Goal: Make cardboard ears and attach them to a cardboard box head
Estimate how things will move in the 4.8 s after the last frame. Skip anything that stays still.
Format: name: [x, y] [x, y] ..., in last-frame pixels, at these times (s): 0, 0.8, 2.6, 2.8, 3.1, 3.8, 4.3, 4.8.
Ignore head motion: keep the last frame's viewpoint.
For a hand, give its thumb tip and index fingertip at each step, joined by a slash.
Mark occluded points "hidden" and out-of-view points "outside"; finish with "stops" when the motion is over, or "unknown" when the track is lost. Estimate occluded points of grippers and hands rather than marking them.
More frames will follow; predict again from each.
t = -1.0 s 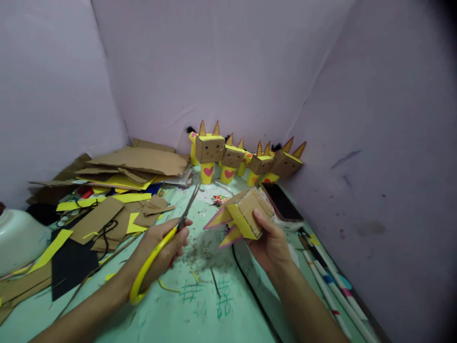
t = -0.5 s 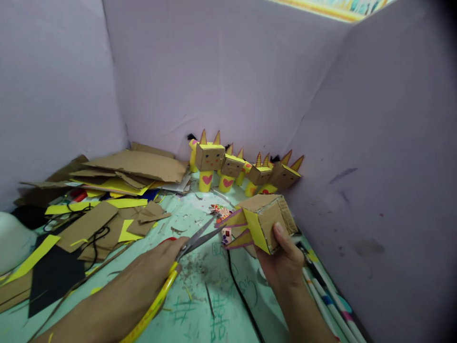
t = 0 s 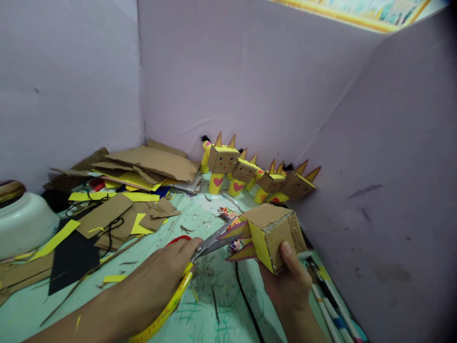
scissors with red and yellow handles: [194, 256] [194, 258] hidden hidden [181, 236] [158, 241] stops
cardboard box head with yellow top and pointed ears: [270, 236] [269, 238] [267, 237] [267, 236] [267, 234] [245, 242] [242, 246] [241, 245]
right hand: [279, 240]/[285, 219] [281, 239]/[279, 220] [277, 238]/[277, 218] [276, 238]/[278, 219] [278, 234]/[277, 218] [254, 238]/[251, 220] [248, 244]/[245, 220] [248, 241]/[241, 221]

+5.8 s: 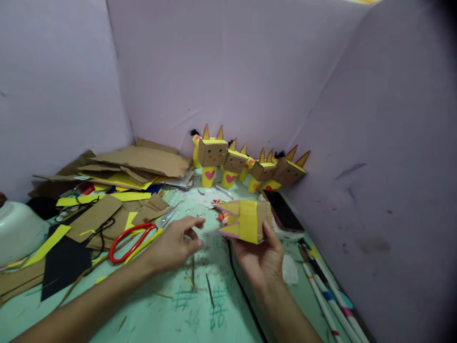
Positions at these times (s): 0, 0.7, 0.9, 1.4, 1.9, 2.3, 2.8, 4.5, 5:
scissors with red and yellow handles: [145, 235] [145, 235] [145, 235] [145, 235] [145, 235] [145, 235] [145, 235] hidden [169, 254]
cardboard box head with yellow top and pointed ears: [250, 221] [212, 234] [210, 244] [205, 246] [203, 247] [204, 246] [203, 242] [253, 229] [252, 233]
left hand: [202, 240]/[206, 221] [210, 247]/[205, 208] [206, 252]/[207, 210] [202, 259]/[206, 215] [204, 255]/[203, 213] [205, 255]/[202, 213] [201, 240]/[203, 211] unknown
right hand: [261, 219]/[253, 207] [232, 241]/[235, 214] [225, 241]/[226, 217] [212, 260]/[214, 228] [217, 245]/[220, 224] [213, 252]/[217, 224] [213, 254]/[222, 219] [268, 218]/[257, 200] [268, 226]/[254, 206]

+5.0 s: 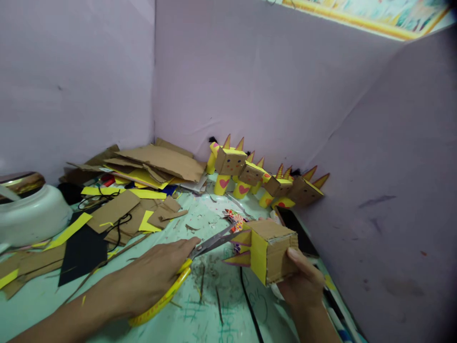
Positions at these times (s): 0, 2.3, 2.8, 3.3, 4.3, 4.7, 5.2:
scissors with red and yellow handles: [189, 259] [153, 223] stops
cardboard box head with yellow top and pointed ears: [269, 251] [209, 244] [202, 243] [208, 250] [224, 267] stops
white marker with pink tip: [275, 249] [275, 249] [275, 249] [275, 249] [301, 279] outside outside
left hand: [189, 266]/[204, 246] [213, 253]/[209, 225] [210, 257]/[197, 222] unknown
right hand: [289, 246]/[272, 222] [231, 275]/[232, 233] [406, 291]/[395, 282] [442, 329]/[413, 311] [323, 309]/[322, 320] outside outside

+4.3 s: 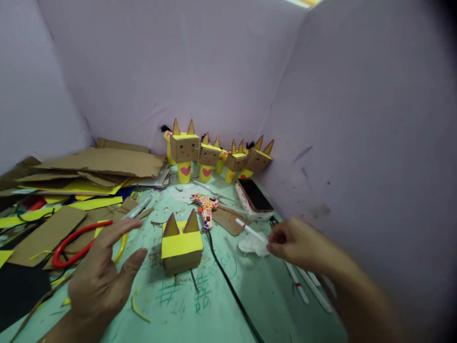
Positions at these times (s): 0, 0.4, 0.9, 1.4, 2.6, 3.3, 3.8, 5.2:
cardboard box head with yellow top and pointed ears: [181, 250] [181, 250] [181, 250] [181, 250] [187, 256] [187, 256] [187, 257] [178, 266]
white marker with pink tip: [254, 233] [222, 307] [204, 322] [245, 282] [247, 216] [244, 216] [245, 216] [214, 235]
left hand: [146, 250]/[142, 222] [181, 294]/[201, 290] [173, 321]/[182, 326] [147, 251]/[151, 239] [185, 253]/[185, 220] [186, 252]/[185, 220] [184, 254]/[184, 222] [188, 237]/[190, 235]
right hand: [270, 249]/[270, 257] [234, 320]/[235, 330] [204, 321]/outside [228, 264]/[232, 262] [230, 213]/[224, 212] [228, 213]/[222, 217] [228, 213]/[222, 214] [190, 261]/[196, 222]

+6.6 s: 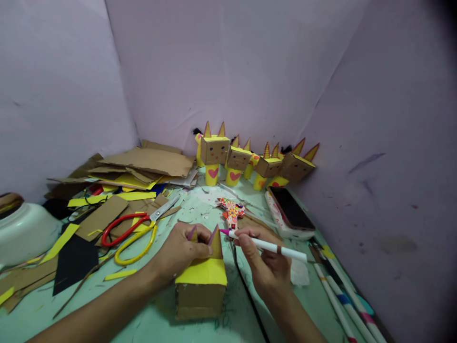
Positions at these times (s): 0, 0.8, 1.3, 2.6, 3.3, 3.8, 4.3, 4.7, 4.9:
white marker with pink tip: [266, 245] [266, 244] [266, 244] [267, 248] [266, 248] [266, 250] stops
right hand: [241, 238]/[236, 238] [241, 237]/[237, 237] [241, 236]/[236, 235] [243, 239]/[239, 248] [243, 242]/[237, 247] [243, 244]/[238, 255] [241, 248]/[237, 264] [241, 247]/[237, 263] [243, 244]/[237, 260]

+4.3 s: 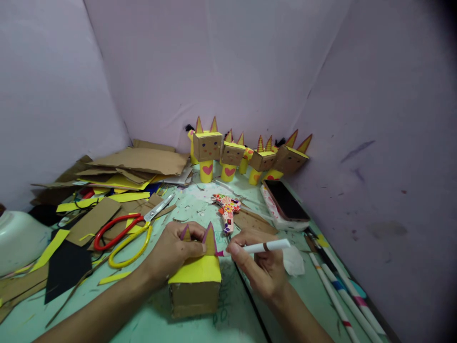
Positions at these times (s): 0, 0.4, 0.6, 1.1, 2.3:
white marker with pink tip: [255, 249] [255, 247] [257, 246] [259, 242] [258, 239]
right hand: [234, 243]/[230, 260] [234, 243]/[230, 259] [235, 240]/[230, 255] [235, 235]/[229, 242] [233, 231]/[228, 235]

